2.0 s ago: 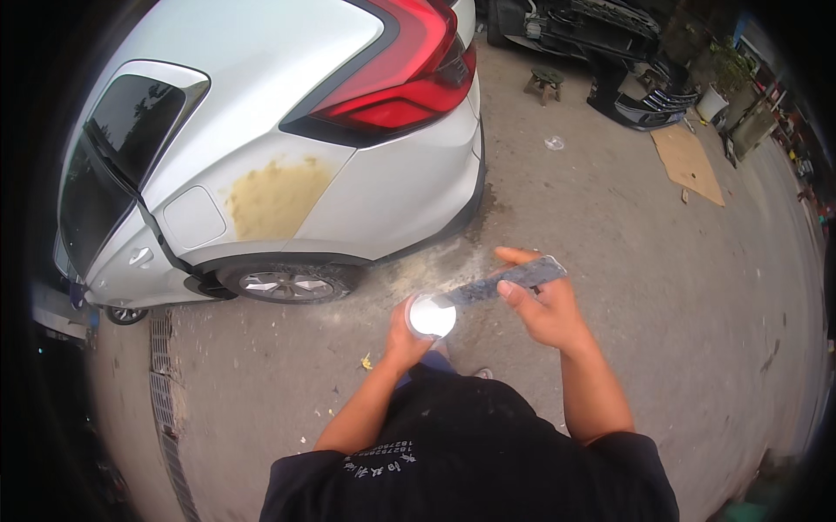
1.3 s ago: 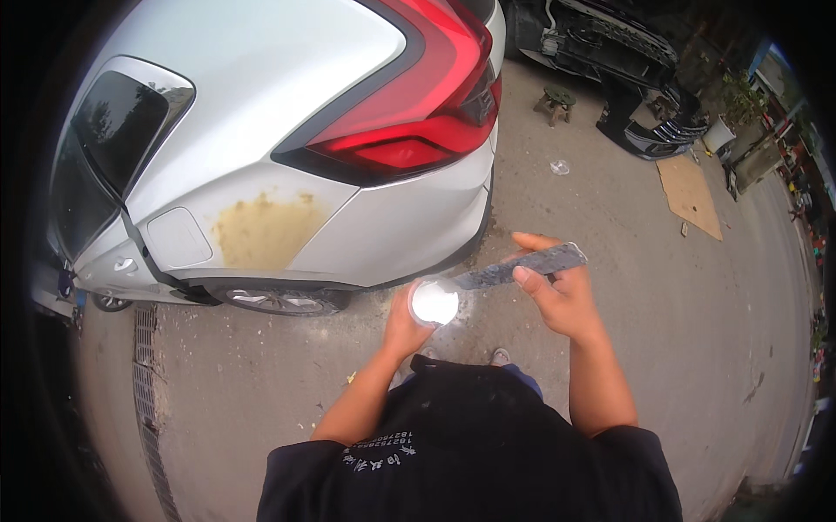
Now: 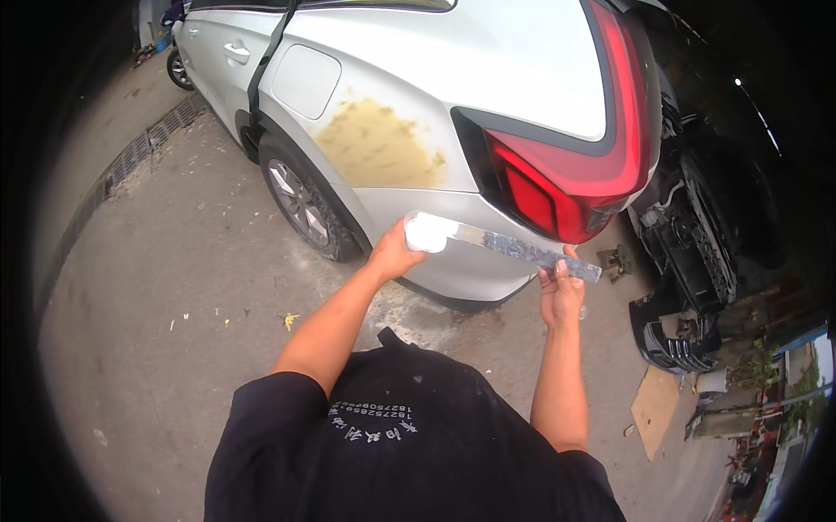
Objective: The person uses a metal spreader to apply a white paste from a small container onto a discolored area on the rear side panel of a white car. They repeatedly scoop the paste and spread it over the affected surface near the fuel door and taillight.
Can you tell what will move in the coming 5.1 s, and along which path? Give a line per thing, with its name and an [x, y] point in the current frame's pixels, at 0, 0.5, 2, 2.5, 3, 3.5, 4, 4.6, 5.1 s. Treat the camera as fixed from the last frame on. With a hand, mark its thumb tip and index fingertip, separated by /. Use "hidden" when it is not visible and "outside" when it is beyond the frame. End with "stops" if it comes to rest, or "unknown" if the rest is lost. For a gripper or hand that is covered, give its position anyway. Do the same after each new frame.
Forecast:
clear plastic cup of white paint: [425, 234] [425, 232] [408, 254] [384, 355] [298, 284] [239, 185] [229, 157] [239, 129] [246, 114]
long flat metal spreader stick: [509, 245] [510, 248] [483, 252] [428, 334] [329, 252] [247, 139] [249, 119] [258, 110] [270, 112]
left hand: [426, 254]/[412, 215] [425, 250]/[416, 213] [402, 274]/[393, 234] [381, 376]/[366, 338] [300, 308]/[284, 266] [236, 202]/[232, 168] [222, 172]/[225, 142] [231, 142]/[241, 115] [239, 126]/[247, 107]
right hand: [560, 261]/[565, 247] [563, 265]/[567, 251] [506, 256]/[514, 232] [442, 330]/[437, 305] [339, 248]/[345, 224] [251, 129]/[271, 116] [260, 105]/[282, 96] [268, 95]/[289, 92] [280, 107]/[301, 103]

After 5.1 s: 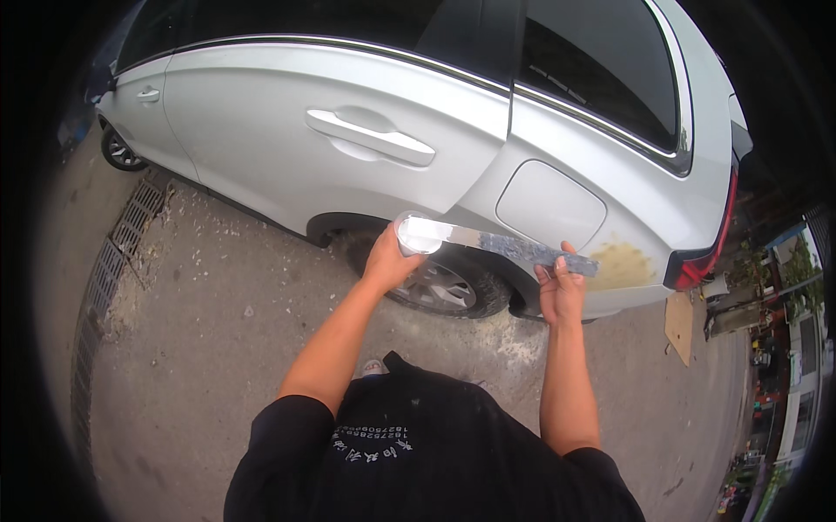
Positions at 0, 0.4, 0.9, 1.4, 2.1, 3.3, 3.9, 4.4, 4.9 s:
clear plastic cup of white paint: [418, 235] [421, 236] [425, 232] [454, 184] [473, 175] [470, 179] [463, 215] [459, 286] [450, 375]
long flat metal spreader stick: [502, 245] [501, 249] [503, 248] [536, 206] [551, 199] [549, 206] [546, 239] [541, 326] [528, 412]
left hand: [422, 255]/[404, 220] [426, 257]/[407, 222] [429, 254]/[412, 217] [458, 203]/[441, 165] [476, 195]/[457, 156] [468, 197]/[452, 155] [459, 238]/[452, 190] [460, 309]/[457, 260] [445, 396]/[451, 354]
right hand: [560, 259]/[564, 244] [557, 265]/[560, 250] [561, 265]/[561, 252] [601, 233]/[602, 219] [611, 225]/[612, 212] [613, 229]/[614, 215] [616, 254]/[617, 240] [593, 341]/[595, 328] [577, 432]/[580, 419]

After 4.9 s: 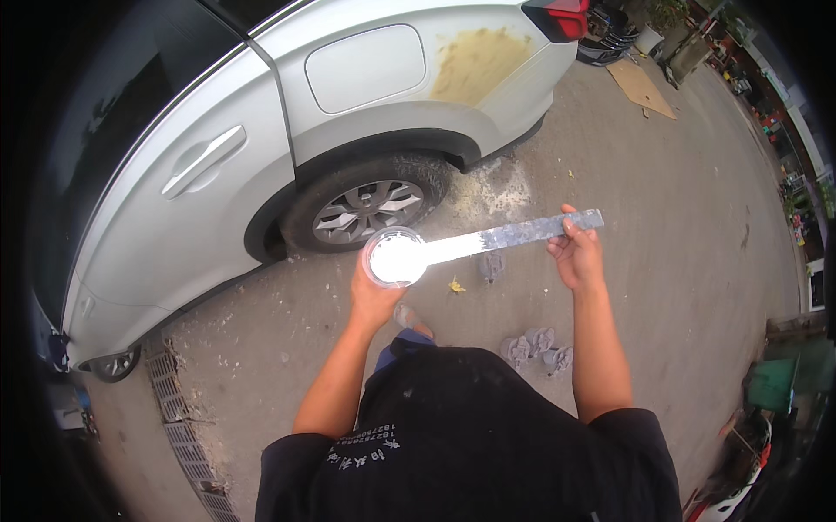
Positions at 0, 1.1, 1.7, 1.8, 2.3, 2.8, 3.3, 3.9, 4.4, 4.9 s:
clear plastic cup of white paint: [395, 257] [332, 369] [326, 420] [334, 427] [380, 470] [386, 492] [368, 499] [353, 498] [342, 504] [332, 512]
long flat metal spreader stick: [504, 236] [448, 326] [433, 398] [424, 411] [495, 474] [501, 511] [466, 482] [480, 482] [458, 491] [448, 504]
left hand: [406, 278]/[380, 240] [357, 384]/[325, 353] [347, 435]/[314, 408] [353, 441]/[318, 415] [400, 480]/[365, 460] [409, 502]/[369, 483] [389, 507]/[347, 490] [377, 510]/[341, 488] [367, 514]/[332, 494] outside/[330, 499]
right hand: [568, 220]/[564, 207] [535, 306]/[537, 276] [506, 406]/[514, 371] [495, 418]/[502, 382] [567, 482]/[575, 448] [561, 520]/[566, 488] [520, 493]/[518, 467] [543, 503]/[546, 475] [522, 511]/[524, 486] outside/[517, 505]

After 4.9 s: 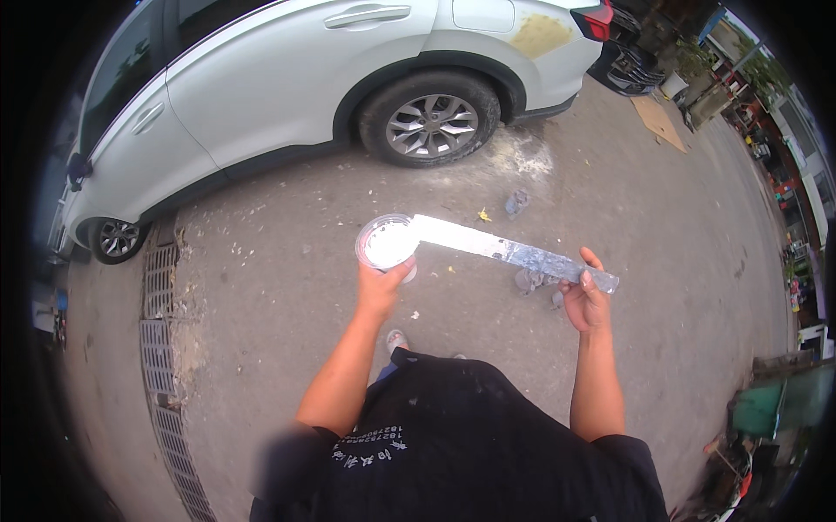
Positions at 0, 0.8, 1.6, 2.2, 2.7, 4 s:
clear plastic cup of white paint: [388, 245] [388, 244] [388, 237] [393, 229] [414, 230] [420, 230]
long flat metal spreader stick: [517, 253] [530, 227] [526, 244] [506, 252] [510, 233] [541, 257]
left hand: [413, 262]/[392, 230] [409, 263]/[391, 229] [410, 257]/[390, 223] [415, 252]/[391, 215] [432, 250]/[414, 213] [436, 257]/[417, 214]
right hand: [586, 275]/[583, 250] [615, 272]/[609, 244] [615, 276]/[599, 246] [574, 281]/[570, 244] [590, 273]/[594, 233] [614, 281]/[600, 236]

